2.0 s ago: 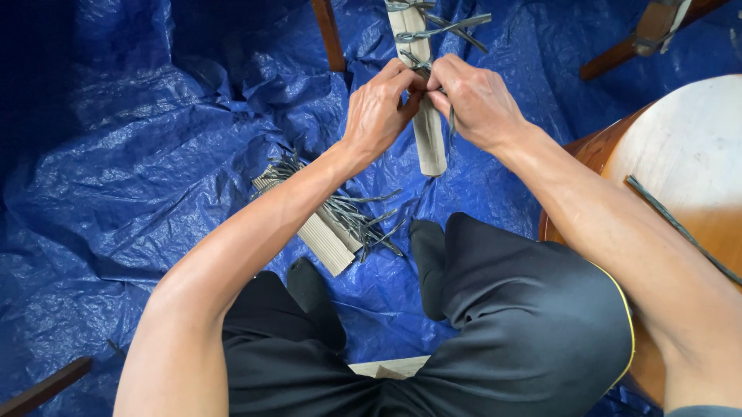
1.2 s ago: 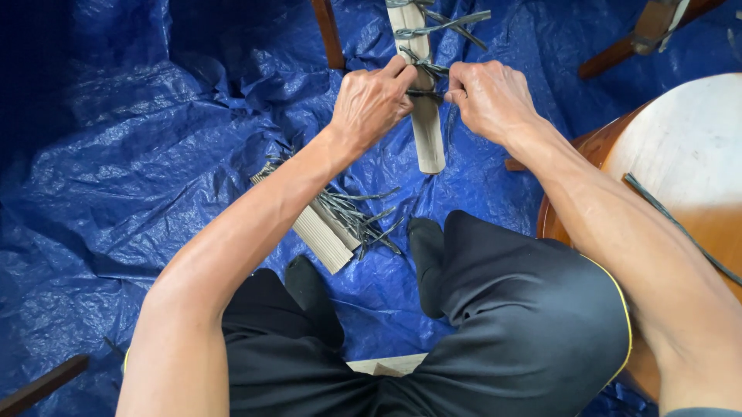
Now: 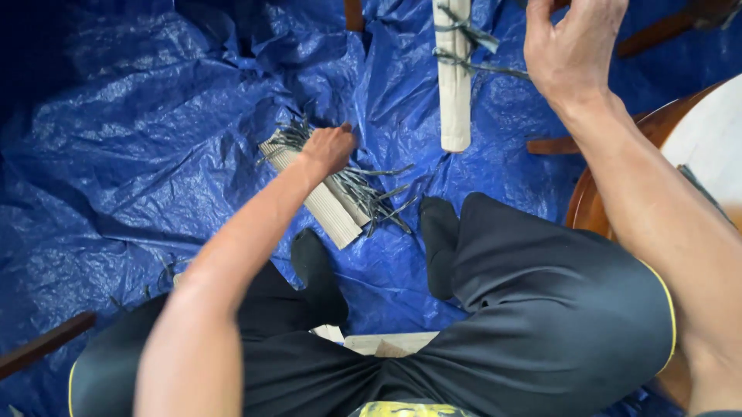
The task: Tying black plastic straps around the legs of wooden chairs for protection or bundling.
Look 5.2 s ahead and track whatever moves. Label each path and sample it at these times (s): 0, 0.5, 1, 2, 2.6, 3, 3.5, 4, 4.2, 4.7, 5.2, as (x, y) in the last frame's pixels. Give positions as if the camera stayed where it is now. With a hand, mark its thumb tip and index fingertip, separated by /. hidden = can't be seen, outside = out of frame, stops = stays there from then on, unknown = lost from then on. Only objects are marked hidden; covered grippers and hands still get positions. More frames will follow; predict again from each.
bundle of black plastic straps: (345, 178) (327, 171) (331, 138) (305, 103) (308, 110) (308, 125) (289, 146) (303, 174) stops
black plastic strap: hidden hidden hidden hidden (396, 124) (404, 121) (388, 116) (438, 105) (432, 106) (374, 101) (452, 122)
left hand: (345, 147)/(346, 145) (333, 155)/(326, 156) (341, 130)/(343, 132) (305, 84)/(316, 92) (294, 93)/(307, 89) (272, 110)/(286, 103) (253, 139)/(263, 136) (327, 125)/(300, 119) (411, 120)/(402, 101) (360, 95)/(378, 82) (391, 110)/(402, 98)

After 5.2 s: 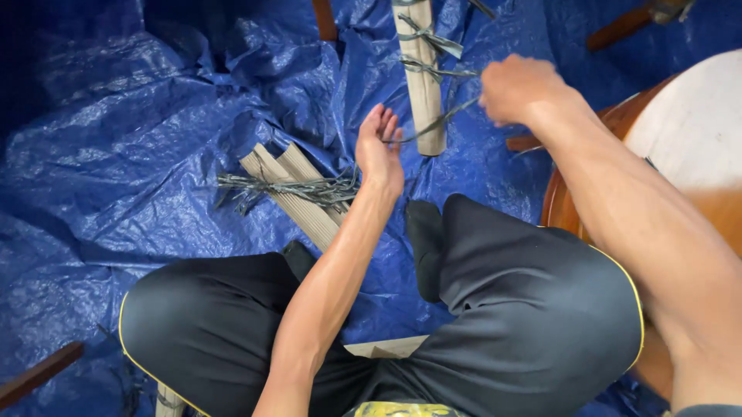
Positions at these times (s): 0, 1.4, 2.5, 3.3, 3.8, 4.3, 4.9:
black plastic strap: (431, 125) (450, 100) (422, 97) (435, 81) (435, 88) (423, 82) (419, 85)
left hand: (371, 117)/(381, 105) (401, 105)/(397, 104) (419, 114)/(413, 105) (435, 96)/(435, 96) (423, 110)/(418, 112) (418, 101)/(415, 106) (413, 101)/(409, 105)
right hand: (483, 105)/(489, 108) (472, 87)/(457, 88) (438, 105)/(432, 94) (446, 54)/(453, 59) outside outside outside

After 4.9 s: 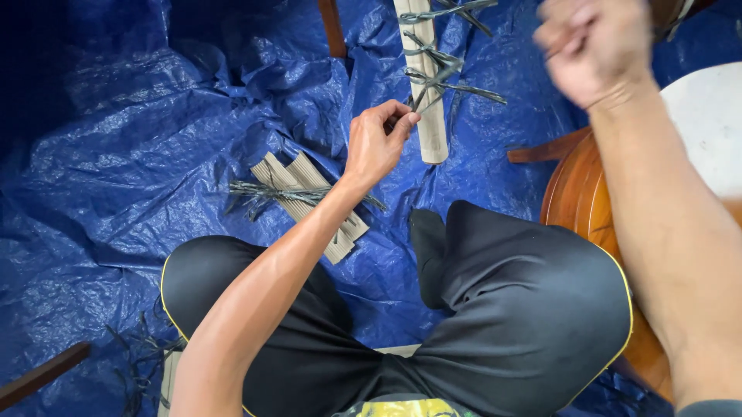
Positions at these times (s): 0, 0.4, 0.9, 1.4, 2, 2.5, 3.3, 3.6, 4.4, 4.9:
black plastic strap: (421, 100) (417, 98) (417, 104) (429, 98) (451, 106) (437, 117) (440, 106) (436, 104) (438, 99) (433, 91)
left hand: (415, 114)/(412, 119) (412, 113)/(409, 116) (419, 114)/(416, 119) (407, 137)/(407, 133) (448, 92)/(439, 98) (429, 111)/(428, 108) (411, 108)/(420, 113) (391, 94)/(407, 104) (443, 109)/(440, 90) (430, 93)/(430, 97)
right hand: outside/(588, 18) outside (432, 121)/(426, 110) (450, 110)/(456, 109) (447, 114)/(442, 109) (445, 113)/(441, 103) (470, 102)/(480, 100) (484, 104)/(482, 93) (447, 84)/(453, 82) (442, 105)/(441, 96)

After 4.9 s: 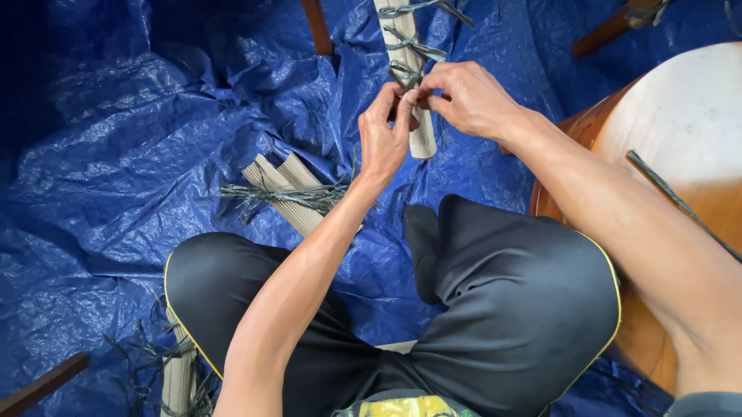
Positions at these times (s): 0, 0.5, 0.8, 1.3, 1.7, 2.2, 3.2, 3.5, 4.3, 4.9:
black plastic strap: (414, 89) (410, 108) (413, 103) (431, 93) (421, 98) (419, 98) (428, 94) (425, 89) (410, 96) (411, 95)
left hand: (411, 92)/(412, 96) (385, 96)/(387, 102) (395, 112)/(397, 113) (432, 88)/(428, 80) (418, 105)/(411, 104) (415, 110)/(415, 98) (418, 100)/(408, 102) (412, 96)/(410, 91) (421, 101)/(413, 94) (398, 89)/(404, 84)
right hand: (425, 102)/(423, 94) (433, 104)/(430, 99) (428, 95)/(429, 91) (427, 106)/(429, 103) (424, 89)/(427, 97) (422, 101)/(426, 93) (446, 90)/(445, 85) (458, 87)/(460, 81) (420, 88)/(435, 92) (420, 97)/(420, 88)

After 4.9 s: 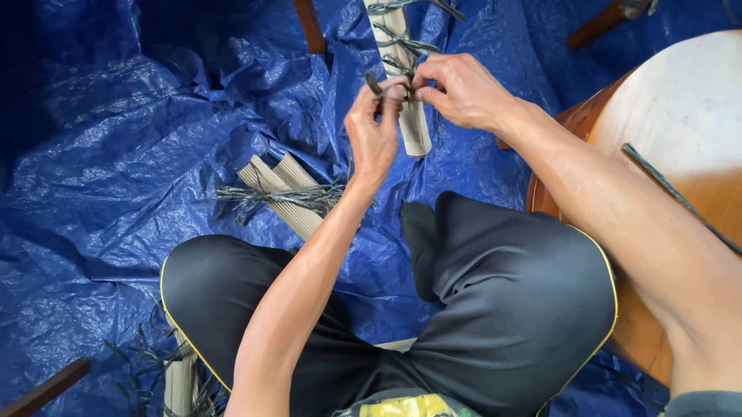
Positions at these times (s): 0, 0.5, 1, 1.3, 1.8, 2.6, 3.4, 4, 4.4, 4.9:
bundle of black plastic straps: (290, 196) (290, 196) (290, 196) (290, 196) (290, 196) (290, 196) (290, 196) (290, 196) (285, 194) (294, 169)
black plastic strap: (407, 93) (411, 115) (407, 102) (420, 101) (419, 116) (416, 103) (419, 99) (393, 96) stops
left hand: (393, 87)/(399, 82) (419, 106)/(425, 105) (371, 74)/(385, 75) (410, 107)/(410, 96) (403, 94)/(401, 95) (400, 94)/(407, 100) (388, 96)/(391, 101) (314, 185)/(314, 184) (292, 188)/(282, 188) (288, 155)/(294, 159)
right hand: (416, 95)/(416, 86) (414, 100)/(413, 93) (413, 96)/(414, 94) (417, 102)/(412, 96) (421, 95)/(422, 88) (430, 96)/(437, 95) (474, 93)/(480, 89) (437, 63)/(436, 58) (423, 77)/(424, 74) (426, 83)/(431, 79)

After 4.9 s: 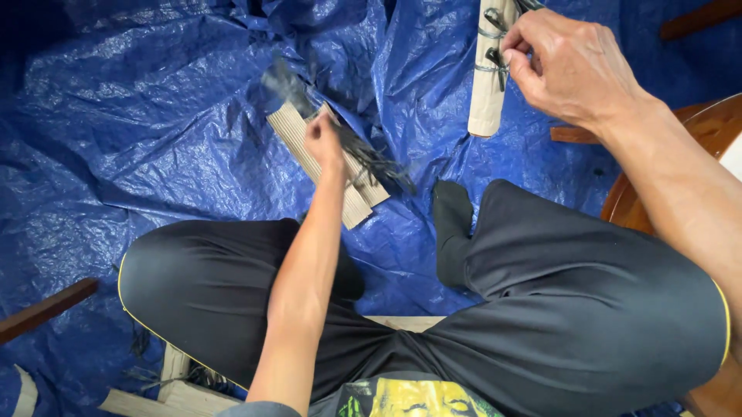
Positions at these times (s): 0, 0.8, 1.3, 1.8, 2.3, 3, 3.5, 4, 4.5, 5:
bundle of black plastic straps: (334, 130) (384, 66) (380, 62) (365, 64) (347, 61) (310, 111) (322, 169) stops
black plastic strap: hidden hidden (428, 89) (423, 77) (424, 77) (450, 91) (474, 117) (472, 137) (480, 154) (498, 139)
left hand: (323, 112)/(327, 117) (355, 54)/(373, 36) (349, 53)/(367, 36) (330, 54)/(345, 33) (311, 51)/(325, 30) (277, 103)/(286, 92) (377, 111)/(376, 100) (441, 72)/(466, 86) (436, 53)/(484, 86) (425, 57)/(475, 78)
right hand: (511, 56)/(518, 52) (460, 99)/(462, 88) (455, 112)/(458, 100) (458, 95)/(468, 93) (468, 94)/(477, 91) (516, 78)/(529, 80) (510, 92)/(513, 89) (504, 87)/(502, 87) (506, 93)/(494, 86) (490, 99)/(504, 86)

